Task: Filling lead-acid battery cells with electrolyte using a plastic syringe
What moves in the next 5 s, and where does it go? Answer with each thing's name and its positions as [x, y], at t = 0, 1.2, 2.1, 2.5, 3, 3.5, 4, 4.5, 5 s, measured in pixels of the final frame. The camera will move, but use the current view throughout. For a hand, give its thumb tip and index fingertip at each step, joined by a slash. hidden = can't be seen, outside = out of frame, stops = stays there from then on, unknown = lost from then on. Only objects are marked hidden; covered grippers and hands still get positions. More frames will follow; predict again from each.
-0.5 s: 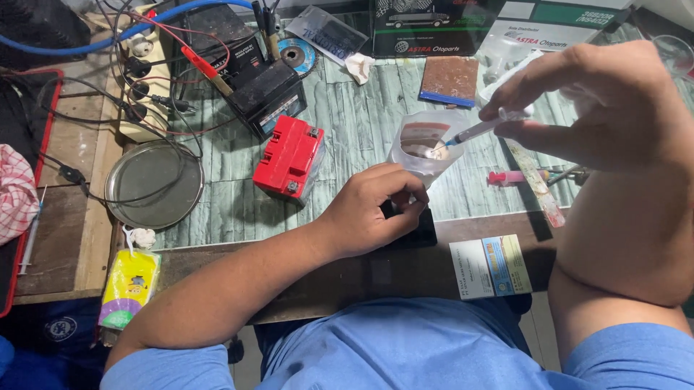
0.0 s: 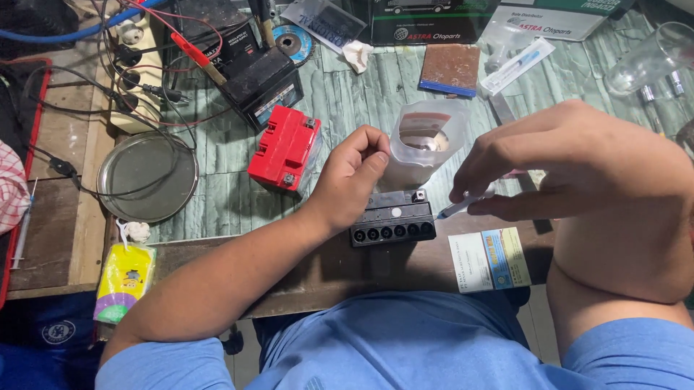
small plastic syringe with blue tip: [464, 204] [446, 214] [429, 223] [429, 224] [427, 225] [430, 223] [440, 220] stops
left hand: [384, 155]/[387, 156] [406, 172]/[391, 189] [410, 181]/[399, 195] [412, 186]/[401, 197] [406, 223]/[421, 207] [429, 237]/[441, 225] [428, 229]/[440, 222] [431, 232]/[447, 218] [432, 230]/[447, 217]
right hand: [481, 209]/[467, 196] [456, 227]/[439, 216] [436, 229]/[430, 228] [437, 226]/[442, 230] [446, 236]/[425, 228] [445, 237]/[416, 229] [448, 228]/[423, 220] [449, 228]/[426, 210] [453, 230]/[436, 208]

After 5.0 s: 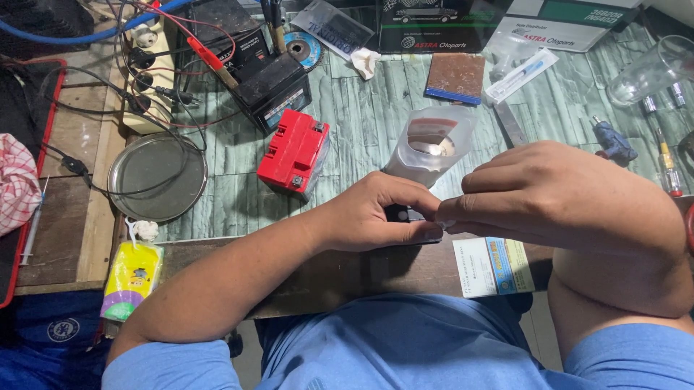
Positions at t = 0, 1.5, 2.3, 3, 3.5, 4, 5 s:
small plastic syringe with blue tip: [448, 222] [450, 221] [448, 223] [478, 195] [532, 45] [487, 67] [476, 89]
left hand: [438, 233]/[452, 220] [437, 234]/[451, 222] [441, 236]/[423, 227] [408, 171]/[397, 186] [391, 180]/[391, 211] [408, 201]/[393, 223] [425, 226]/[397, 236]
right hand: [459, 233]/[441, 211] [463, 235]/[445, 214] [443, 240]/[437, 223] [510, 194]/[483, 187] [544, 38]/outside [481, 73]/[495, 16] [478, 88]/[474, 48]

